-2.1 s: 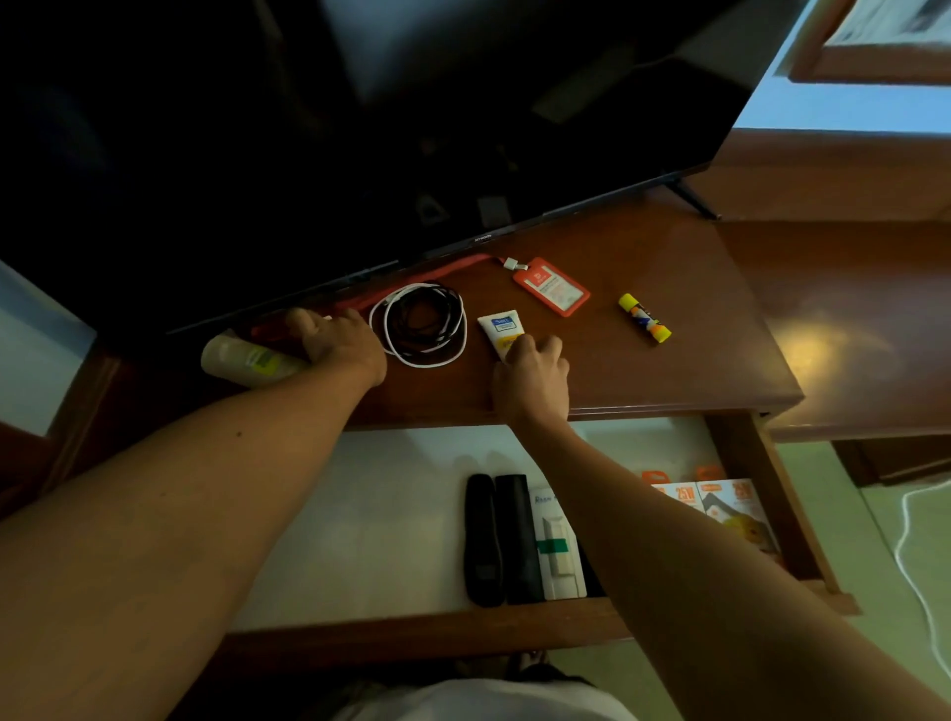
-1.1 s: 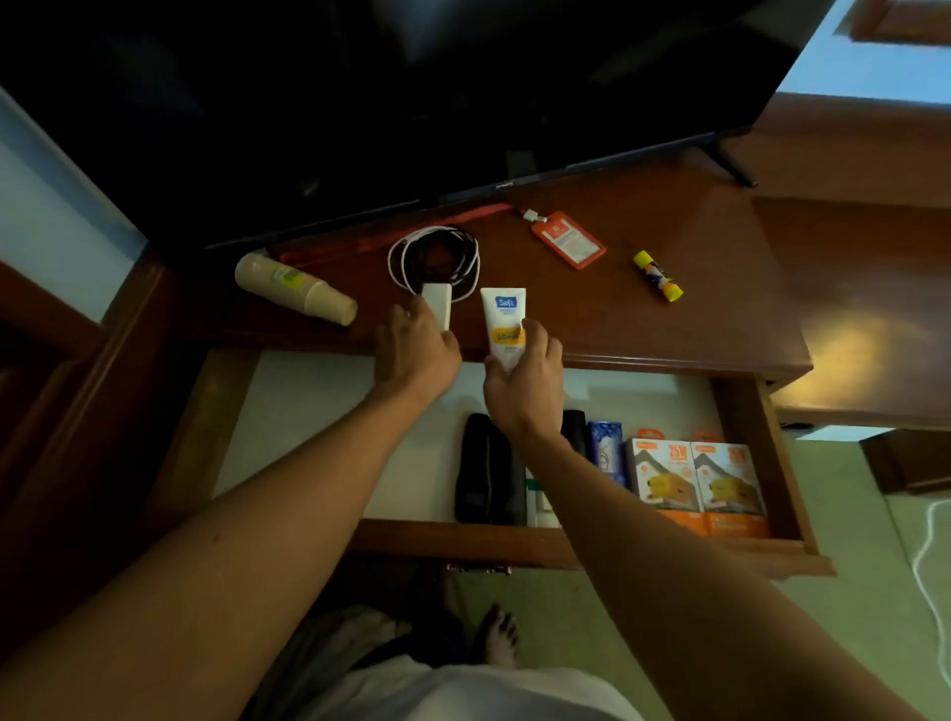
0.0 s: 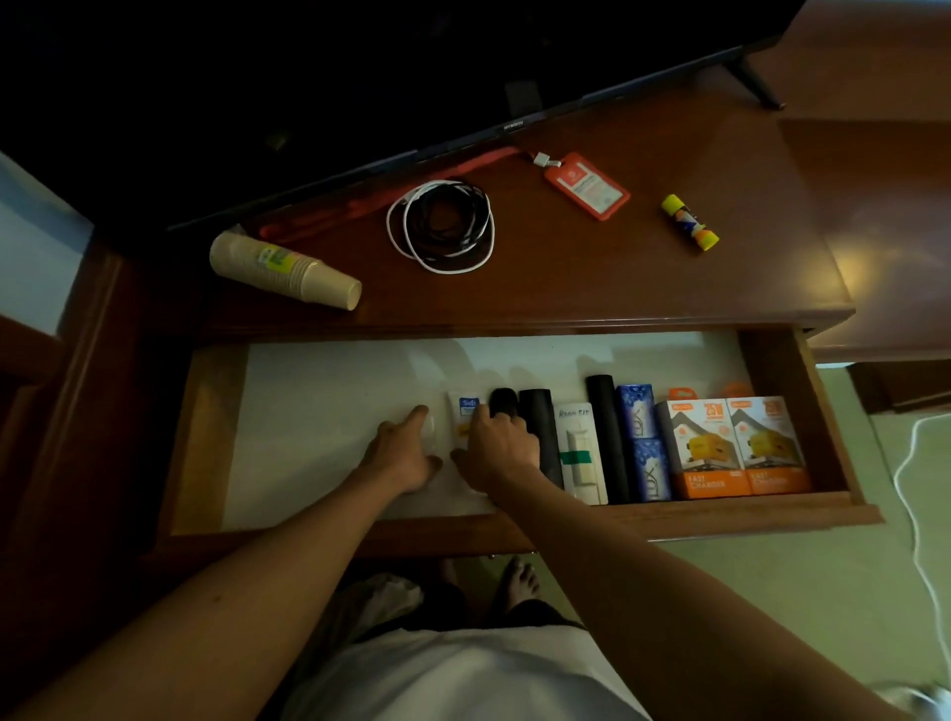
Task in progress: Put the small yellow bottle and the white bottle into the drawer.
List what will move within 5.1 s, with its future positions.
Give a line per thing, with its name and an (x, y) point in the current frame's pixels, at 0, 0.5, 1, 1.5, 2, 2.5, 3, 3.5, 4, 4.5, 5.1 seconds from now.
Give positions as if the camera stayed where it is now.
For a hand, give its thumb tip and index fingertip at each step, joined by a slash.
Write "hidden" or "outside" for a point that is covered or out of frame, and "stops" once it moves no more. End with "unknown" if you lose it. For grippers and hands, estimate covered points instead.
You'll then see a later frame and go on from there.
white tube with blue and yellow label: (470, 430) (472, 455) (469, 464) (466, 464) (471, 456) stops
small white box: (429, 436) (430, 456) (442, 473) stops
stack of paper cups with yellow label: (284, 271) (284, 271) (284, 271) (284, 271) (284, 271) (301, 259) (391, 259) (427, 250) (395, 332) (378, 422) (390, 443)
yellow glue stick: (689, 223) (689, 223) (689, 223) (689, 223) (689, 223) (689, 223) (692, 216) (625, 247) (478, 355) (435, 433) (423, 476)
left hand: (442, 457)/(423, 402) (435, 449)/(429, 418) (452, 471)/(442, 446) (451, 467)/(438, 426) (401, 334)/(395, 316) (364, 280)/(282, 292) (442, 299)/(368, 270) (467, 294)/(402, 252) (439, 378)/(380, 335) (397, 472)/(358, 421) (400, 476)/(372, 448)
right hand: (454, 448)/(482, 409) (452, 444)/(456, 394) (457, 453)/(458, 413) (458, 458)/(461, 411) (500, 340)/(497, 338) (626, 268)/(633, 218) (665, 268)/(673, 212) (638, 260)/(639, 245) (467, 365)/(480, 343) (420, 438)/(433, 406) (415, 471)/(420, 449)

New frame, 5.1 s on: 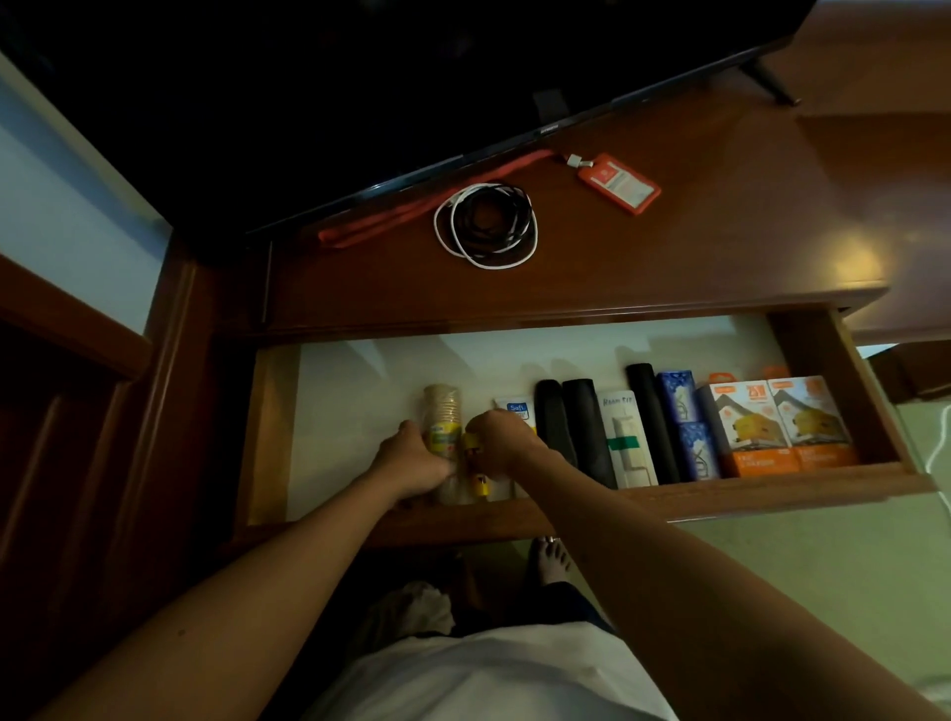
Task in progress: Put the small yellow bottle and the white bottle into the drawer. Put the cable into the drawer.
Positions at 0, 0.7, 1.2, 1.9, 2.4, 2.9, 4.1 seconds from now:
coiled black and white cable: (486, 224) (486, 224) (486, 224) (483, 228) (482, 235) (474, 260) (378, 442)
left hand: (458, 464)/(426, 440) (458, 444)/(430, 427) (449, 385)/(427, 367) (430, 290)/(402, 255) (430, 293)/(401, 260) (371, 306)/(342, 265) (356, 304)/(337, 267)
right hand: (469, 460)/(472, 440) (491, 460)/(469, 431) (498, 363)/(494, 352) (497, 201)/(531, 201) (520, 224)/(531, 207) (514, 239)/(519, 232) (398, 417)/(397, 410)

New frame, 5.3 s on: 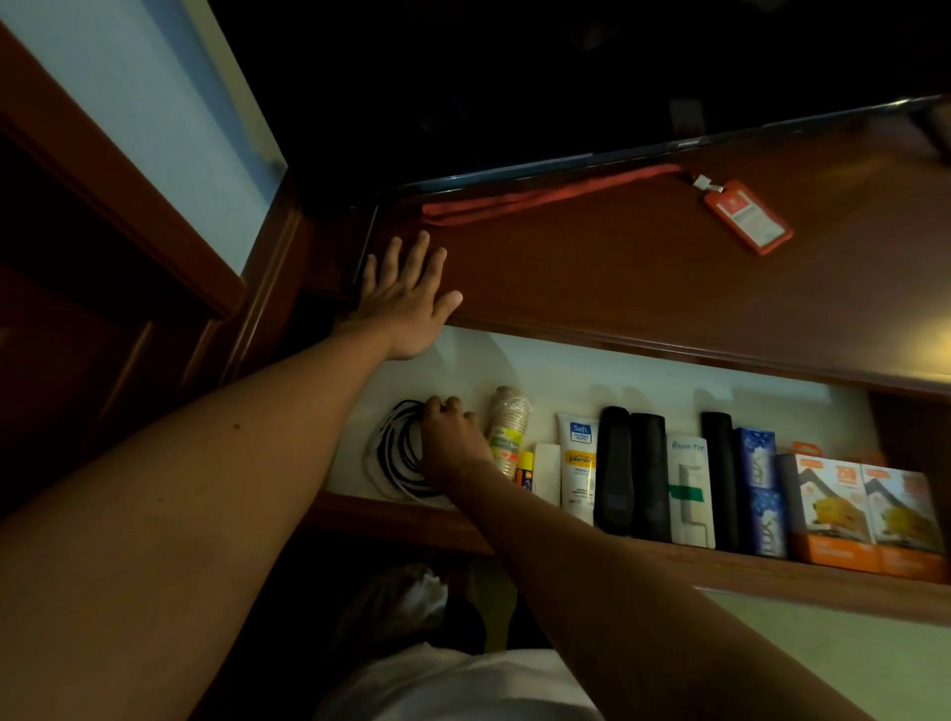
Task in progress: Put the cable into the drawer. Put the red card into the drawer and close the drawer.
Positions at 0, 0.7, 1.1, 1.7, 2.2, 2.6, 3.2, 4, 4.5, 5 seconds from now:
coiled black and white cable: (415, 449) (398, 454) (395, 455) (391, 453) (640, 498) stops
red card holder with lanyard: (749, 217) (749, 217) (749, 217) (749, 217) (749, 217) (749, 217) (749, 210) (696, 296) (730, 255) (747, 258)
left hand: (456, 292)/(438, 246) (457, 292)/(440, 245) (456, 292)/(439, 246) (457, 291)/(439, 246) (476, 291)/(460, 246) (611, 288)/(604, 241) (650, 278)/(632, 239) (641, 283)/(661, 241) (709, 255)/(723, 248) (733, 279)/(727, 280)
right hand: (429, 448)/(437, 406) (450, 438)/(450, 395) (427, 441)/(424, 401) (385, 493)/(392, 414) (463, 408)/(474, 368) (662, 309)/(673, 288) (735, 234)/(751, 203) (723, 306)/(716, 278) (762, 269)/(747, 242) (777, 259)/(764, 224)

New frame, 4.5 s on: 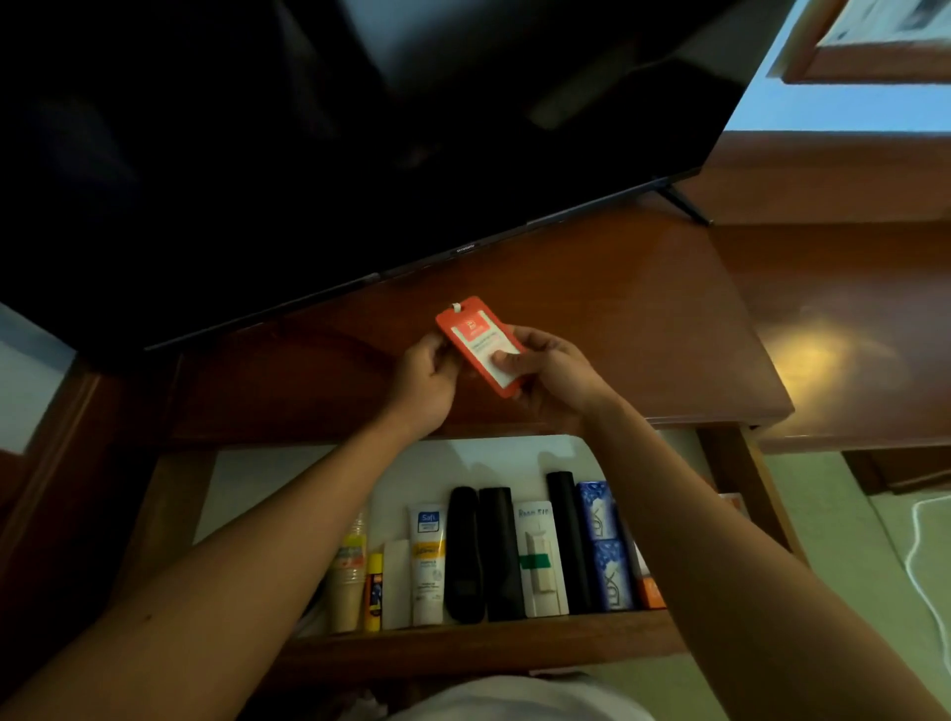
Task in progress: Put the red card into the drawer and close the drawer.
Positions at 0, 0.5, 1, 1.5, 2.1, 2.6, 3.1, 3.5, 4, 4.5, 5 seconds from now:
red card holder with lanyard: (484, 345) (494, 349) (483, 388) (491, 365) (485, 405) (491, 389) (463, 402) (475, 424) (503, 488) (511, 465) (477, 467)
left hand: (460, 350)/(470, 343) (468, 373)/(474, 370) (459, 340)/(462, 345) (481, 397)/(484, 418) (455, 375)/(463, 376) (476, 401)/(485, 395) (452, 381)/(456, 375) (456, 397)/(462, 388) (434, 411)/(425, 373) (442, 410)/(418, 367) (442, 408)/(418, 367)
right hand: (493, 359)/(490, 334) (512, 345)/(496, 319) (503, 391)/(484, 359) (512, 356)/(516, 329) (502, 406)/(491, 374) (510, 381)/(511, 368) (495, 430)/(476, 406) (501, 395)/(494, 395) (523, 449)/(509, 452) (515, 458)/(515, 450) (494, 459)/(490, 452)

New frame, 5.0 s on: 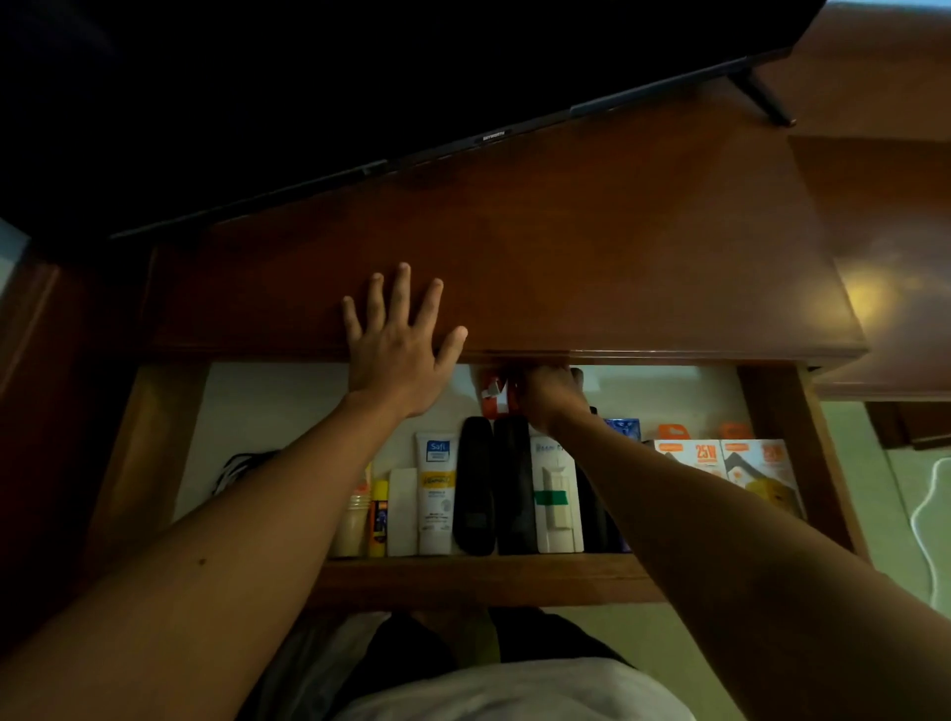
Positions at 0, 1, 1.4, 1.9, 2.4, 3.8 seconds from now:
red card holder with lanyard: (504, 394) (580, 636) (580, 636) (580, 636) (580, 636) hidden
wooden drawer: (473, 479) (473, 479) (467, 464) (469, 462) (466, 421) (466, 364)
left hand: (460, 327)/(433, 278) (447, 565)/(438, 500) (441, 614)/(427, 538) (443, 607)/(422, 525) (439, 517)/(414, 440) (444, 368)/(409, 305)
right hand: (513, 389)/(509, 381) (561, 546)/(559, 498) (570, 608)/(584, 532) (568, 614)/(589, 523) (548, 531)/(576, 447) (539, 368)/(560, 293)

